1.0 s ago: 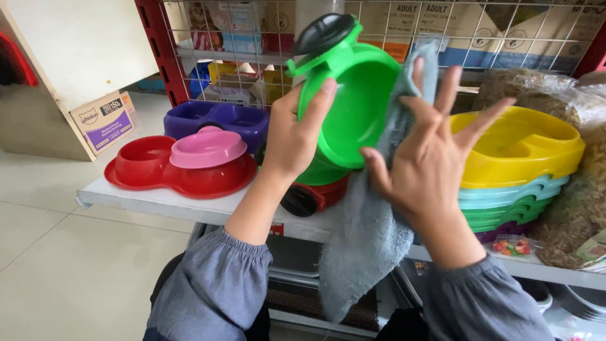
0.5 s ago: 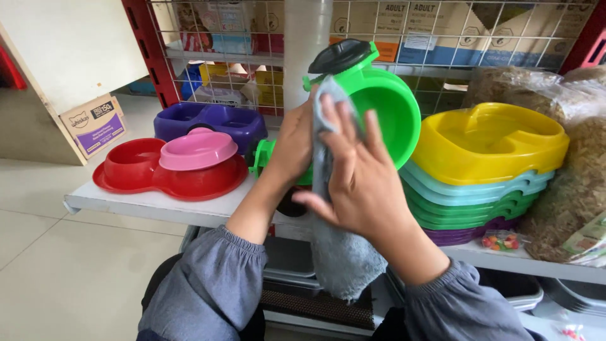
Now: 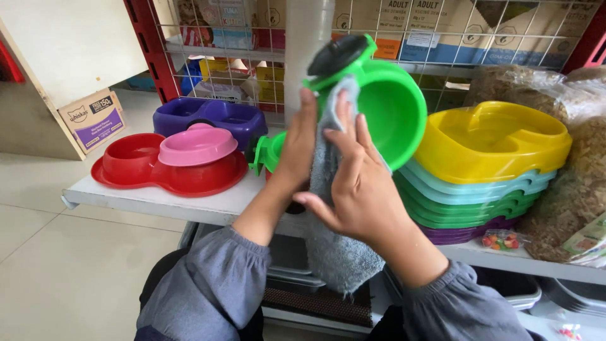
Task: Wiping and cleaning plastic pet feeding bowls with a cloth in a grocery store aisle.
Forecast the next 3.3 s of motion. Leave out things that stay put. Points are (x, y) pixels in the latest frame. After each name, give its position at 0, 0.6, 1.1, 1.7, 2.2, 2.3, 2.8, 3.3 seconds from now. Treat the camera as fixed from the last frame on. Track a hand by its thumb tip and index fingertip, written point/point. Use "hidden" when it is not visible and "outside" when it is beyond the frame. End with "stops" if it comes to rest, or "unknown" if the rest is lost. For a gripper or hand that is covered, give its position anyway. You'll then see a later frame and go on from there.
green pet bowl with black screw knob: (371, 111) (367, 108) (335, 102) (348, 121) (349, 123) (356, 125) (355, 109) (357, 116)
blue-grey cleaning cloth: (336, 208) (340, 224) (354, 225) (356, 218) (357, 220) (355, 221) (353, 221) (349, 227)
left hand: (304, 98)/(334, 101) (313, 96)/(343, 109) (298, 91)/(320, 110) (314, 100)/(327, 137) (315, 102)/(319, 140) (314, 104)/(315, 144) (320, 106)/(334, 122) (311, 99)/(328, 135)
right hand: (293, 193)/(334, 133) (323, 175)/(341, 142) (319, 156)/(367, 121) (318, 183)/(357, 122) (320, 182)/(367, 115) (318, 196)/(358, 119) (314, 175)/(383, 115) (296, 211)/(333, 142)

